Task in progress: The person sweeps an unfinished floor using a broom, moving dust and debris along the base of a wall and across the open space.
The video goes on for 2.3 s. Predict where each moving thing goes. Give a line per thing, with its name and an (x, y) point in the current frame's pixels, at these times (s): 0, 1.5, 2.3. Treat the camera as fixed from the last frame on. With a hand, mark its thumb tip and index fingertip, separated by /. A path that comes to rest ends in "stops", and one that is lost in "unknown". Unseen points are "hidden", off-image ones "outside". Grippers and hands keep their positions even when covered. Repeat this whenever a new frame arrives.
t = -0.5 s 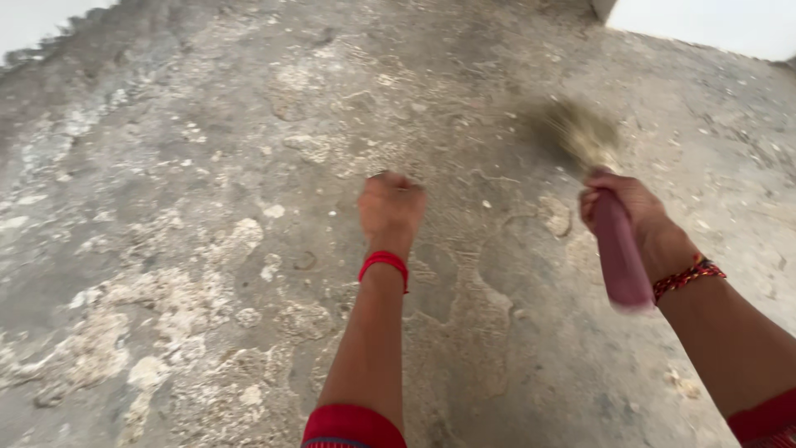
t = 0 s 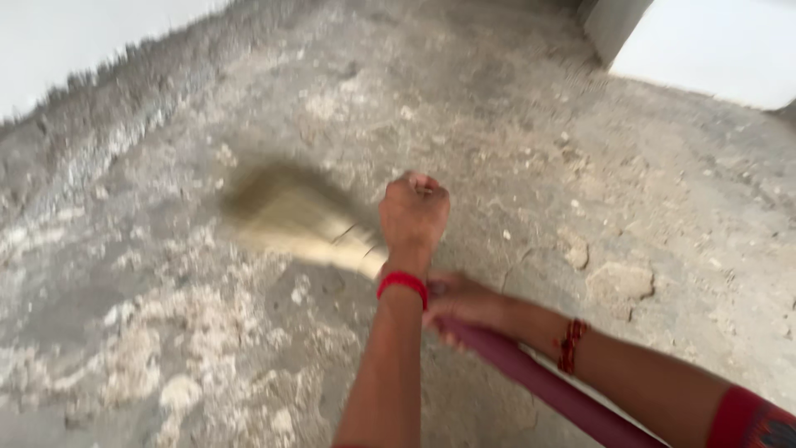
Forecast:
grass broom with maroon handle: (417, 289) (520, 130) (352, 155)
left hand: (435, 190)/(435, 187) (356, 168)/(349, 166) (269, 198)/(263, 197)
right hand: (426, 314)/(413, 290) (516, 125)/(512, 130) (374, 192)/(364, 172)

